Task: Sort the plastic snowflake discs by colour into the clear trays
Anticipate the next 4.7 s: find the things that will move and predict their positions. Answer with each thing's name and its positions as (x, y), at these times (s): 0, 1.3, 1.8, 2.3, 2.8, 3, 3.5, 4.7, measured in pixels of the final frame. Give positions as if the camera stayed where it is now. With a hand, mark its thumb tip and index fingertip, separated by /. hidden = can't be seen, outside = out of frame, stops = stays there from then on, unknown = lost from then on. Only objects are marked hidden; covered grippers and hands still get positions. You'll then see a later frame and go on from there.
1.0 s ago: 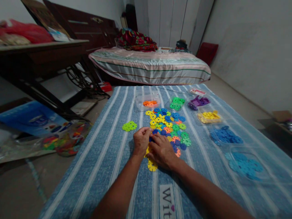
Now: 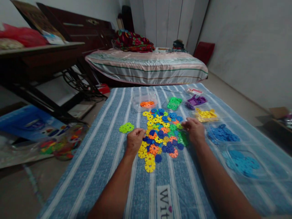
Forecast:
orange snowflake disc: hidden hidden (161, 144) (161, 144) (161, 144) (162, 143) (159, 141) (152, 133)
left hand: (144, 131)/(145, 133) (145, 148)/(145, 145) (144, 143)/(147, 137) (144, 136)/(142, 132) (162, 145)/(157, 144) (162, 146)/(159, 144) (160, 138)/(158, 138) (154, 137)/(153, 136)
right hand: (187, 117)/(188, 119) (157, 147)/(156, 141) (167, 135)/(165, 138) (181, 125)/(179, 126) (185, 122)/(183, 124) stops

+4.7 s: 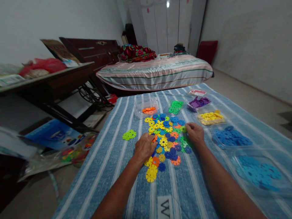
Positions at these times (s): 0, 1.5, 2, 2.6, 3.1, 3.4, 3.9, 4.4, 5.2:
bright orange snowflake disc: (156, 161) (156, 161) (156, 161) (155, 162) (157, 156) (150, 121) hidden hidden hidden
left hand: (156, 143)/(155, 142) (151, 119)/(150, 121) (152, 162)/(155, 159) (153, 165)/(156, 161) (159, 154)/(155, 155) (149, 121)/(146, 121) (163, 133)/(161, 133) (175, 159)/(176, 159) (176, 161)/(173, 160)

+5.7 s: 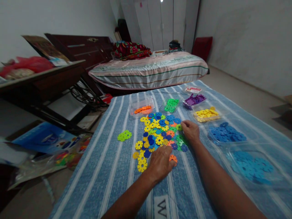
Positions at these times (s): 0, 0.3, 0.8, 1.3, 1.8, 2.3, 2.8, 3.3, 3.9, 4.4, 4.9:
orange snowflake disc: hidden hidden (170, 140) (170, 140) (170, 140) (171, 145) (171, 148) (170, 149) (166, 148) (161, 137) hidden
left hand: (173, 162)/(171, 157) (171, 157)/(168, 158) (147, 114)/(146, 114) (171, 146)/(171, 141) (168, 148)/(169, 144) (171, 150)/(172, 144) (170, 151)/(170, 150) (169, 153)/(167, 154) (171, 146)/(166, 151) (161, 134)/(160, 135) (149, 118)/(148, 119)

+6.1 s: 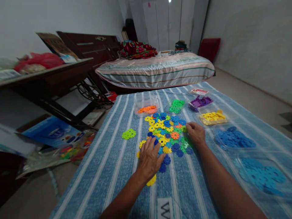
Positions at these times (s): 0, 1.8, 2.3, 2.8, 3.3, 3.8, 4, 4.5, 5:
yellow snowflake disc: (146, 166) (146, 166) (146, 166) (146, 166) (147, 166) (182, 134) hidden hidden hidden
left hand: (162, 154)/(161, 146) (195, 112)/(197, 114) (151, 139)/(151, 141) (145, 162)/(141, 163) (144, 166)/(141, 166) (179, 134)/(177, 137) (196, 120)/(197, 116) (145, 143)/(145, 144) (137, 145)/(137, 146)

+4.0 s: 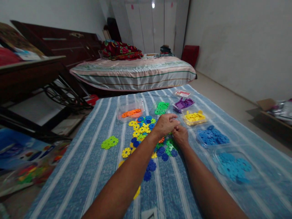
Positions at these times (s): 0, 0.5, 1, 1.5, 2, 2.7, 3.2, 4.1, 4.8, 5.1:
yellow snowflake disc: (126, 153) (126, 153) (126, 153) (124, 156) (132, 145) hidden hidden hidden hidden hidden
left hand: (179, 124)/(180, 119) (128, 153)/(129, 154) (119, 156)/(120, 157) (124, 155)/(122, 157) (130, 144)/(128, 144) (152, 138)/(151, 139) (130, 171)/(125, 178) (131, 170)/(125, 174) (155, 142)/(154, 142) (134, 181)/(132, 181)

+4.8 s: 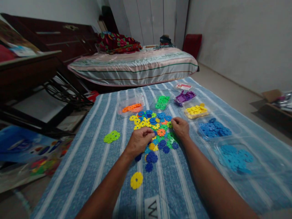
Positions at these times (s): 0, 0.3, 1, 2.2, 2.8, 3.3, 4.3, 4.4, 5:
left hand: (155, 136)/(154, 136) (136, 173)/(134, 172) (139, 175)/(136, 179) (172, 120)/(171, 120) (144, 164)/(140, 165) (142, 164)/(138, 162) (135, 134)/(135, 134) (130, 138)/(130, 138) (147, 163)/(146, 152)

